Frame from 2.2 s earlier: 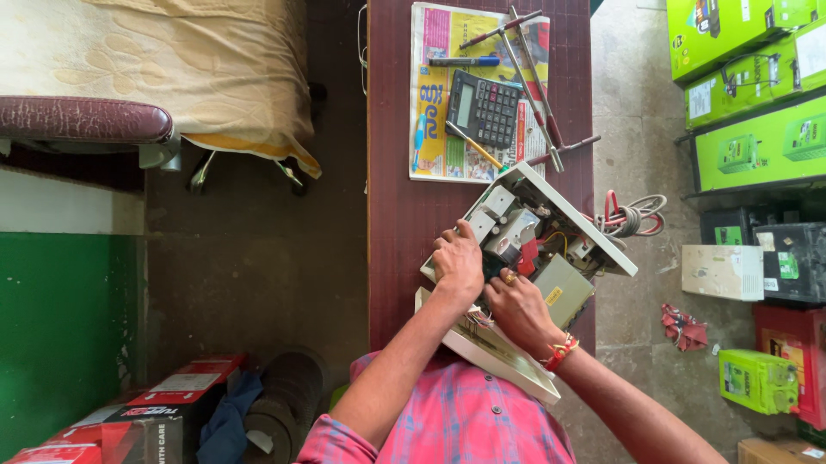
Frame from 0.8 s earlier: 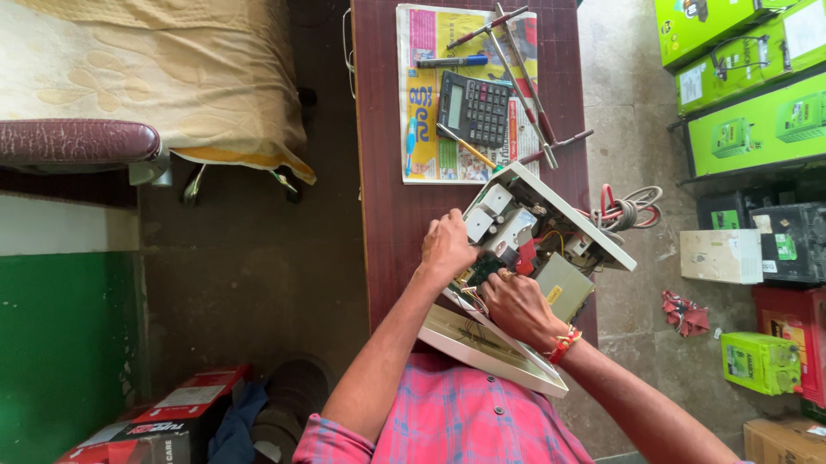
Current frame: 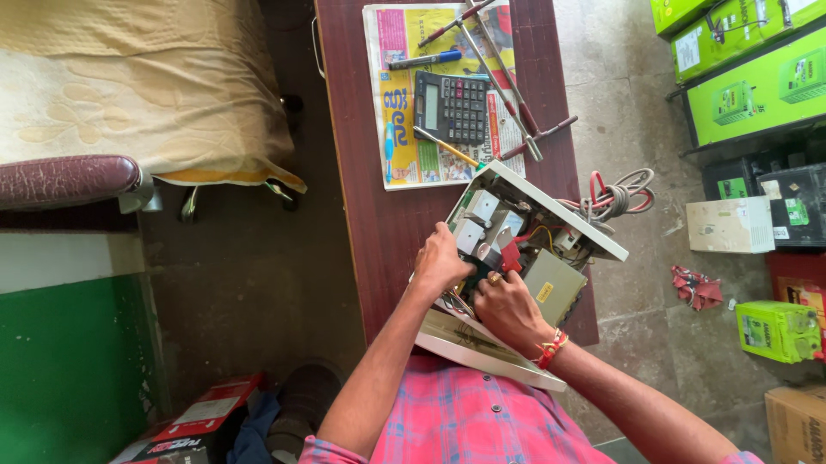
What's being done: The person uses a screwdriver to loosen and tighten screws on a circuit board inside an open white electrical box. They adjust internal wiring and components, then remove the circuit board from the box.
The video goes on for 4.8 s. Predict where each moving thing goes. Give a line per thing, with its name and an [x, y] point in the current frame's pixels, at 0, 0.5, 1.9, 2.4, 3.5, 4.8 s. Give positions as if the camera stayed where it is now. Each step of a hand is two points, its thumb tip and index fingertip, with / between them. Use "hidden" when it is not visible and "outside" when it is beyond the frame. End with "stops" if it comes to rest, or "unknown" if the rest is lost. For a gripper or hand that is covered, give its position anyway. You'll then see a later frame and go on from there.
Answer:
green circuit board with heat sinks: [480, 244] [477, 244] [477, 240] [475, 235] [465, 233] [462, 226]
left hand: [473, 267]/[444, 234] [472, 282]/[443, 236] [471, 266]/[444, 238] [478, 227]/[448, 231] [470, 221]/[440, 222] [467, 220]/[442, 216]
right hand: [483, 303]/[487, 300] [484, 301]/[486, 299] [474, 301]/[483, 298] [475, 297]/[482, 294] [469, 293]/[476, 281] [469, 290]/[475, 276]

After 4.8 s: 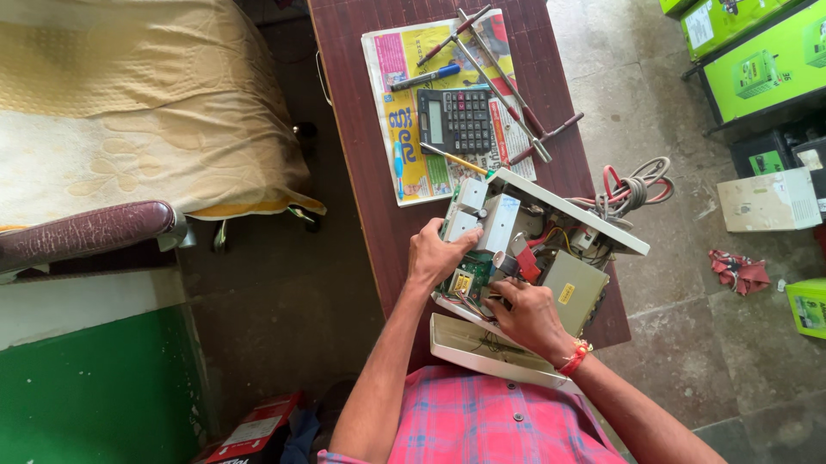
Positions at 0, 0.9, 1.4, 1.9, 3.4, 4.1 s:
green circuit board with heat sinks: [475, 240] [474, 237] [453, 237] [462, 230] [458, 231] [447, 224]
left hand: [479, 234]/[455, 230] [474, 232]/[456, 228] [445, 228]/[439, 223] [450, 225]/[447, 219] [450, 226]/[444, 224] [439, 229]/[432, 218]
right hand: [488, 303]/[492, 289] [489, 300]/[492, 287] [494, 309]/[497, 294] [520, 235]/[506, 227] [510, 242]/[490, 230] [489, 198]/[481, 197]

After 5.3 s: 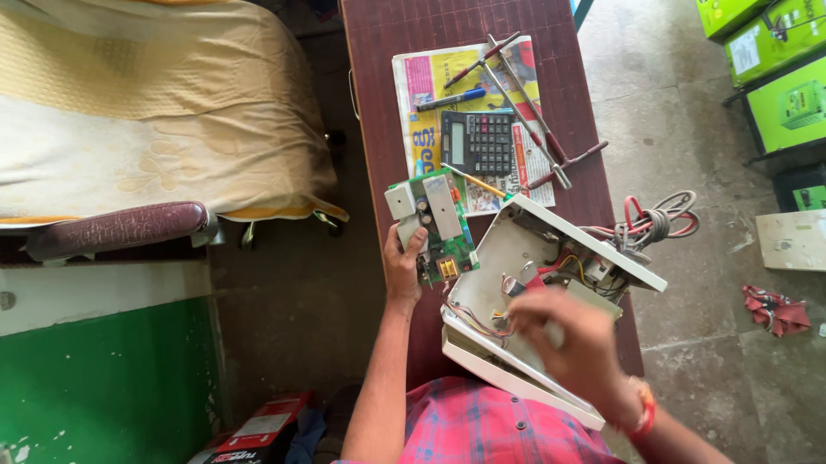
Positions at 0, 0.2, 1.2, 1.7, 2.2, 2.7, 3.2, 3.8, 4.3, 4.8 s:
green circuit board with heat sinks: [432, 226] [423, 225] [395, 289] [460, 307] [472, 329] [504, 339] [523, 344] [571, 358] [583, 389] [589, 408]
left hand: [421, 230]/[418, 223] [413, 229]/[408, 223] [358, 281]/[416, 269] [433, 304]/[489, 293] [475, 308]/[510, 309] [465, 335]/[528, 313] [484, 325]/[546, 313] [521, 348]/[544, 318] [521, 402]/[558, 359] [538, 455]/[576, 394]
right hand: [519, 324]/[516, 311] [473, 359]/[471, 343] [498, 398]/[499, 379] [527, 406]/[530, 388] [544, 416]/[539, 397] [566, 431]/[564, 411] outside/[590, 432] [630, 425]/[629, 376] [617, 397]/[594, 365] [615, 394]/[591, 382]

